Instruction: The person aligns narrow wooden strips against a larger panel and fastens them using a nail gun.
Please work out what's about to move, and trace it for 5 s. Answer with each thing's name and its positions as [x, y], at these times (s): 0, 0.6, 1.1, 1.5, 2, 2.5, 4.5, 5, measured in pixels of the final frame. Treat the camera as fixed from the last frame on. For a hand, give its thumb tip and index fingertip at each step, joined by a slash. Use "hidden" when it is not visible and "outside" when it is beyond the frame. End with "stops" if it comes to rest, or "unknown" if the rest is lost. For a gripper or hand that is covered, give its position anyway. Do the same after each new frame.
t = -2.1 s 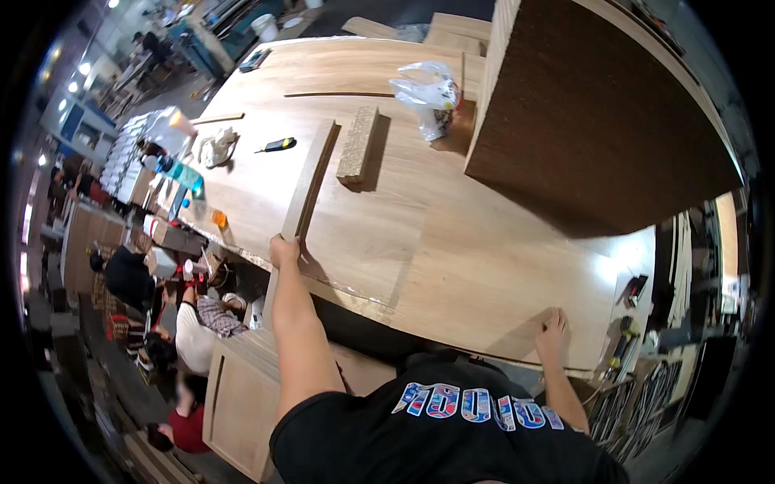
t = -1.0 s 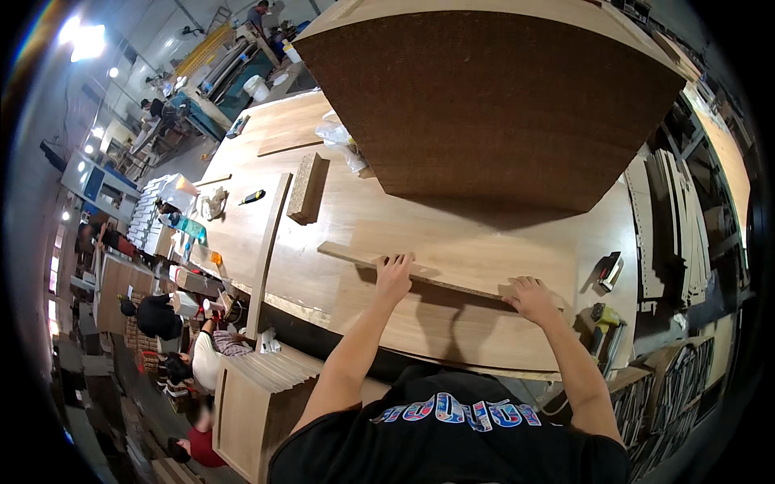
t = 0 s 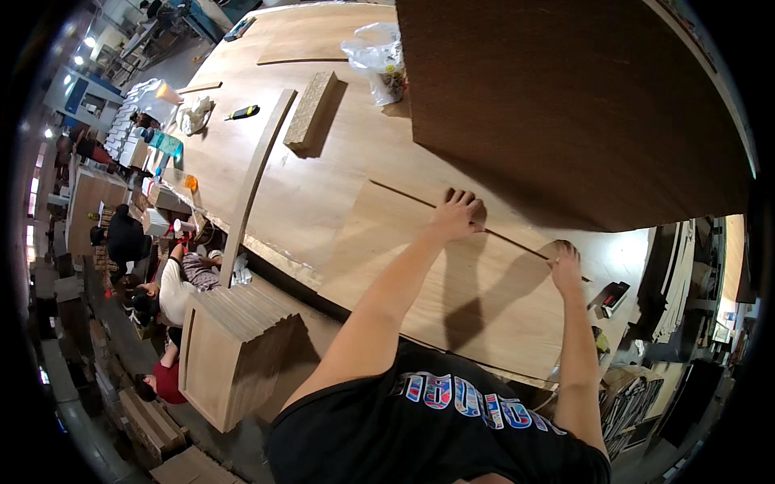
long narrow wooden strip: [490, 224] [488, 224] [482, 223] [502, 226] [491, 227] [506, 231] [486, 226] [502, 229]
left hand: [481, 228]/[478, 201] [481, 231]/[477, 203] [373, 180]/[354, 180] [378, 167]/[357, 158] [557, 269]/[562, 242] [554, 264]/[558, 241] [545, 261]/[545, 236] [548, 261]/[552, 235]
right hand: [548, 262]/[558, 240] [584, 268]/[587, 277] [575, 265]/[580, 273] [580, 269]/[585, 276] [570, 268]/[574, 272] [569, 266]/[574, 269] [571, 268]/[578, 273] [568, 264]/[574, 268]

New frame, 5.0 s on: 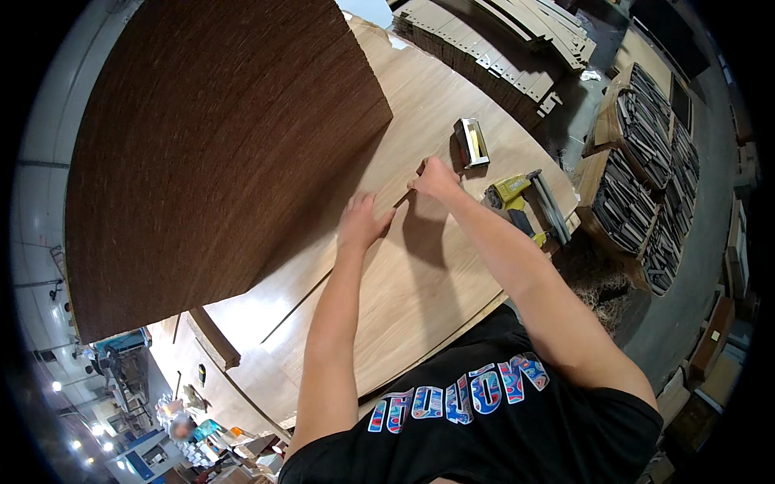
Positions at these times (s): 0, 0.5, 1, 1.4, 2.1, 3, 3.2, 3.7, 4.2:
long narrow wooden strip: [335, 255] [342, 248] [337, 256] [342, 252] [339, 257] [330, 263] [347, 239] [342, 254] [342, 252]
left hand: [392, 213]/[371, 195] [342, 263]/[328, 244] [383, 223]/[364, 204] [416, 191]/[403, 173] [278, 332]/[264, 316] [291, 324]/[273, 312] [323, 285]/[304, 269] [411, 198]/[388, 180] [408, 199]/[385, 181]
right hand: [411, 185]/[423, 174] [413, 185]/[425, 173] [417, 181]/[430, 169] [421, 179]/[432, 166] [431, 169]/[441, 161] [437, 161]/[443, 155] [440, 161]/[445, 153] [418, 182]/[430, 169] [412, 187]/[423, 176]

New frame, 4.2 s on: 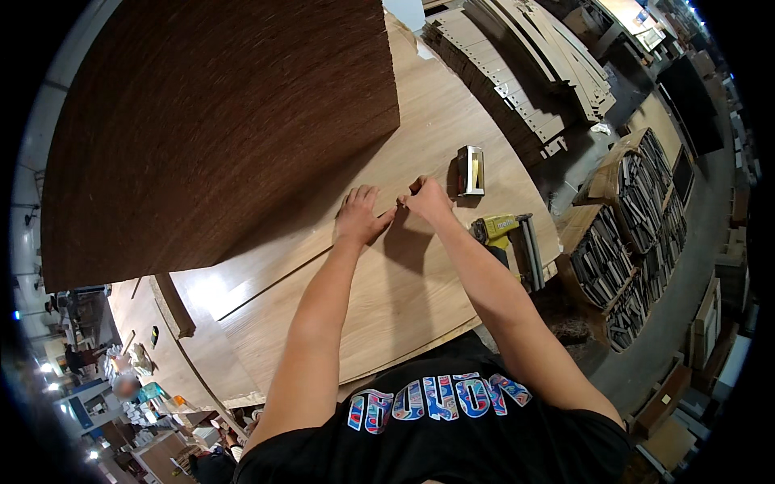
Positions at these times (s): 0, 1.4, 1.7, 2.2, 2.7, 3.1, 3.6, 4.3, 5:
yellow pneumatic nail gun: [505, 241] [505, 241] [505, 241] [507, 245] [440, 224] [417, 210] [407, 212] [390, 219] [374, 228]
left hand: [394, 210]/[375, 187] [360, 237]/[342, 212] [391, 214]/[374, 193] [388, 216]/[371, 197] [391, 213]/[375, 195] [377, 201]/[380, 194] [395, 217]/[379, 195] [385, 216]/[378, 199] [290, 277]/[274, 259]
right hand: [401, 199]/[415, 191] [414, 192]/[429, 185] [410, 196]/[424, 185] [499, 265]/[526, 230] [444, 231]/[442, 221] [425, 220]/[424, 211] [417, 225]/[413, 213] [405, 231]/[403, 224] [391, 238]/[385, 224]

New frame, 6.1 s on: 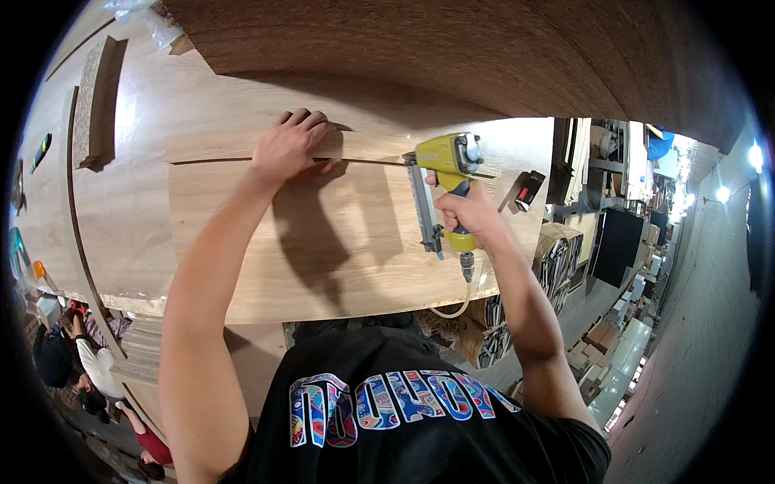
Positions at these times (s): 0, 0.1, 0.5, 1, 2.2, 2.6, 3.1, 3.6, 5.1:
long narrow wooden strip: [345, 148] [346, 146] [349, 146] [361, 146] [323, 142] [325, 142] [332, 146] [335, 141] [323, 143]
yellow pneumatic nail gun: [444, 186] [431, 183] [426, 180] [420, 178] [375, 165] [321, 170] [309, 172] [300, 167] [228, 158]
left hand: [335, 160]/[324, 127] [333, 161]/[326, 127] [338, 162]/[330, 128] [339, 158]/[331, 125] [240, 160]/[214, 131] [241, 160]/[219, 129] [246, 162]/[226, 129] [245, 161]/[225, 130] [202, 164]/[198, 128]
right hand: [438, 203]/[431, 183] [427, 202]/[418, 181] [423, 199]/[414, 181] [414, 196]/[404, 176] [373, 185]/[370, 174] [317, 191]/[312, 171] [302, 192]/[301, 172] [291, 186]/[288, 168] [224, 180]/[223, 166]

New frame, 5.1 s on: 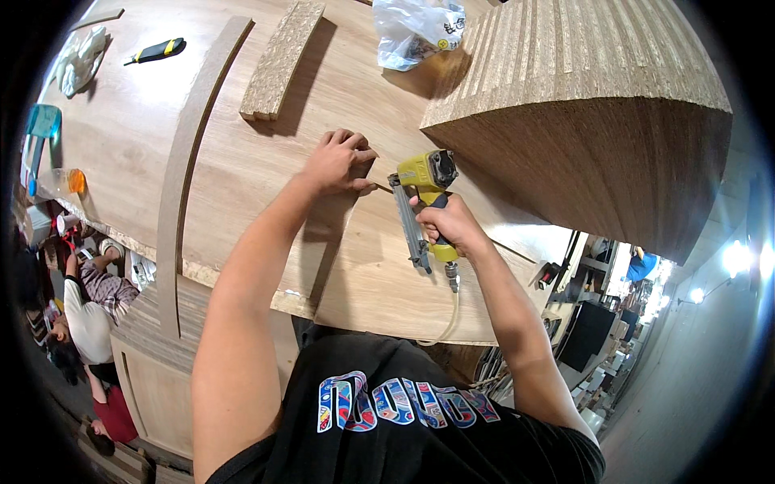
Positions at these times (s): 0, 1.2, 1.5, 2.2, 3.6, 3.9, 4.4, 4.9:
long narrow wooden strip: [458, 212] [473, 225] stops
yellow pneumatic nail gun: [425, 203] [465, 296] [473, 317] [466, 326] [454, 290] [448, 282] [439, 273] [419, 230]
short wooden strip: hidden [295, 48] [299, 50] [312, 70] [359, 231] stops
left hand: [369, 188]/[372, 156] [286, 77]/[250, 57] [302, 95]/[289, 62] [316, 103]/[303, 76] [368, 235]/[347, 202] stops
right hand: [418, 218]/[413, 205] [456, 305]/[459, 305] [463, 323]/[465, 309] [457, 334]/[460, 324] [440, 300]/[440, 283] [433, 293]/[433, 276] [425, 283]/[425, 268] [407, 239]/[406, 229]

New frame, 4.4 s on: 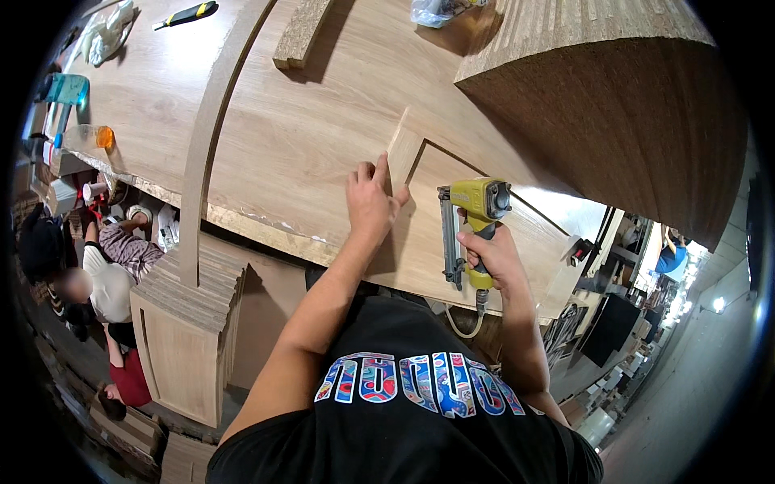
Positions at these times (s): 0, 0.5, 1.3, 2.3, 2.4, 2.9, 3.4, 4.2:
yellow pneumatic nail gun: [473, 226] [454, 179] [460, 131] [451, 173] [450, 172] [445, 181] [438, 193] [440, 178]
short wooden strip: [396, 181] [396, 181] [399, 180] [399, 181] [399, 181] [400, 181] [398, 186] [377, 205]
left hand: [403, 191]/[383, 154] [404, 190]/[383, 155] [405, 191]/[383, 156] [407, 188]/[383, 155] [407, 189]/[383, 156] [408, 189]/[384, 154] [408, 193]/[385, 156] [372, 256]/[345, 241]
right hand: [459, 236]/[459, 221] [441, 186]/[440, 178] [452, 138]/[447, 130] [444, 184]/[439, 173] [443, 183]/[438, 173] [439, 196]/[438, 195] [438, 211]/[432, 197] [441, 194]/[432, 181]

